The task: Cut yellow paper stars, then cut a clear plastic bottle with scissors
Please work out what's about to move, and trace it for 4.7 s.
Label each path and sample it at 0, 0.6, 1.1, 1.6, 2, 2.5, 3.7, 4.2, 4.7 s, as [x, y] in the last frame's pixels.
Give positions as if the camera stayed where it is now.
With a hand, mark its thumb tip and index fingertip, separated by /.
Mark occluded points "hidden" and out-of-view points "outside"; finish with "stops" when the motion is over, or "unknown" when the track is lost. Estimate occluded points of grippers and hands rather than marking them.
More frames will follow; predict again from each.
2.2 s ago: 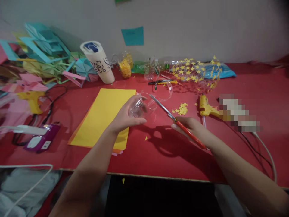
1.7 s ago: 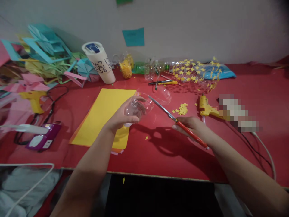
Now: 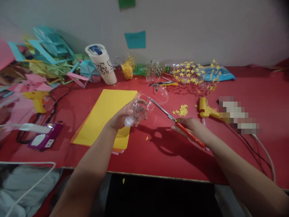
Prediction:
clear plastic bottle top with white cap: [140, 110] [140, 114] [141, 118] [141, 116] [144, 108] [146, 109] [149, 104] [146, 105] [145, 106]
left hand: [132, 113]/[145, 106] [131, 113]/[151, 109] [131, 115]/[152, 117] [131, 108]/[150, 120] [137, 98]/[147, 103] [145, 108]/[144, 105] [151, 113]/[145, 107] [145, 114]/[140, 105] [154, 116]/[142, 106]
right hand: [167, 126]/[182, 130] [167, 127]/[181, 131] [166, 129]/[179, 131] [167, 128]/[181, 132] [166, 122]/[182, 128] [166, 125]/[180, 130] [166, 120]/[180, 129] [167, 121]/[183, 128] [167, 124]/[176, 133]

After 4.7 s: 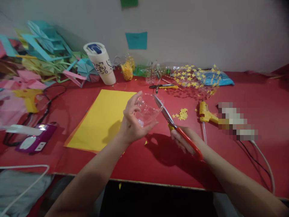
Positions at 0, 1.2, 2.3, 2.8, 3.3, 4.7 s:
clear plastic bottle top with white cap: [146, 110] [143, 108] [132, 97] [142, 103] [141, 102] [145, 111]
left hand: [155, 120]/[143, 110] [148, 119]/[141, 98] [141, 111]/[128, 92] [147, 117]/[137, 97] [143, 114]/[135, 96] [146, 118]/[142, 99]
right hand: [168, 129]/[176, 138] [170, 128]/[177, 137] [168, 128]/[184, 133] [166, 127]/[181, 132] [166, 128]/[180, 132] [166, 128]/[178, 135]

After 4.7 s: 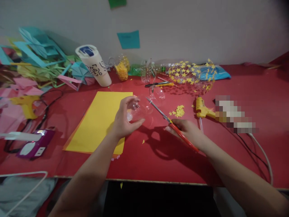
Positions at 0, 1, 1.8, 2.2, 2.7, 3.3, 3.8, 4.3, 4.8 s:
clear plastic bottle top with white cap: [140, 111] [140, 113] [135, 109] [137, 114] [135, 116] [136, 118] [134, 117] [141, 113] [141, 115]
red-handled scissors: [171, 123] [172, 123] [172, 123] [171, 125] [171, 125] [171, 126] [172, 123] [177, 114] [179, 113]
left hand: [142, 118]/[135, 99] [145, 123]/[137, 101] [137, 123]/[134, 102] [139, 126]/[136, 106] [136, 128]/[138, 106] [133, 130]/[140, 111] [132, 127]/[140, 108] [135, 115]/[145, 103] [134, 114]/[144, 104]
right hand: [161, 127]/[174, 132] [163, 129]/[174, 134] [164, 129]/[178, 133] [163, 131]/[176, 134] [164, 130]/[179, 134] [164, 133]/[177, 136] [163, 129]/[178, 133] [168, 120]/[179, 127] [168, 118]/[182, 126]

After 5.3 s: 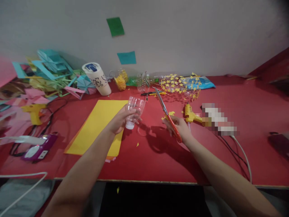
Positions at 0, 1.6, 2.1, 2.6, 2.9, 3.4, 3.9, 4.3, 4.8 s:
clear plastic bottle top with white cap: [134, 111] [150, 116] [148, 120] [145, 121] [147, 119] [146, 118] [133, 108] [130, 107] [130, 107]
red-handled scissors: [168, 116] [167, 109] [166, 113] [163, 117] [161, 121] [157, 122] [158, 125] [155, 127] [154, 131]
left hand: [137, 111]/[138, 107] [144, 119]/[138, 102] [142, 110]/[149, 117] [139, 109]/[144, 116] [143, 107]/[147, 113] [146, 113]/[145, 112] [126, 104]/[133, 105] [126, 103]/[131, 103] [129, 108]/[133, 99]
right hand: [159, 120]/[167, 126] [156, 118]/[162, 120] [156, 118]/[163, 127] [152, 122]/[160, 128] [152, 124]/[161, 127] [149, 125]/[160, 127] [149, 131]/[160, 135] [149, 130]/[157, 139] [145, 138]/[159, 140]

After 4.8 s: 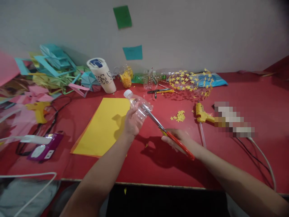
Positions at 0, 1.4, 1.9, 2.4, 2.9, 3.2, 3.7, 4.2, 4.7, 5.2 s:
clear plastic bottle top with white cap: [139, 105] [141, 104] [144, 105] [147, 108] [150, 110] [149, 109] [148, 109] [142, 104] [133, 105] [136, 105]
left hand: [138, 106]/[141, 97] [141, 109]/[143, 97] [144, 111]/[145, 98] [149, 114]/[149, 97] [152, 117]/[150, 100] [151, 117]/[150, 100] [152, 116]/[147, 97] [141, 104]/[142, 99] [129, 101]/[133, 99] [134, 100]/[137, 102]
right hand: [157, 139]/[171, 142] [156, 139]/[167, 146] [156, 137]/[168, 144] [156, 136]/[169, 144] [159, 131]/[168, 142] [158, 132]/[169, 142] [157, 131]/[169, 142] [160, 135]/[168, 142] [158, 141]/[175, 142] [159, 139]/[174, 143]

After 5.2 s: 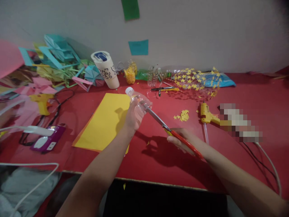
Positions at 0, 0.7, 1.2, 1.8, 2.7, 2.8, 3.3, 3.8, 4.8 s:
clear plastic bottle top with white cap: [140, 101] [142, 103] [141, 102] [145, 102] [146, 101] [148, 103] [147, 101] [150, 104] [152, 105]
left hand: [138, 96]/[140, 98] [141, 98]/[142, 99] [140, 99]/[141, 97] [145, 102]/[144, 94] [144, 100]/[145, 95] [144, 101]/[146, 94] [144, 101]/[146, 93] [148, 104]/[148, 95] [152, 106]/[149, 93]
right hand: [163, 137]/[177, 142] [162, 138]/[176, 142] [160, 135]/[173, 142] [161, 135]/[170, 142] [161, 133]/[171, 141] [162, 132]/[171, 141] [161, 132]/[173, 141] [161, 131]/[173, 140] [160, 130]/[173, 140]

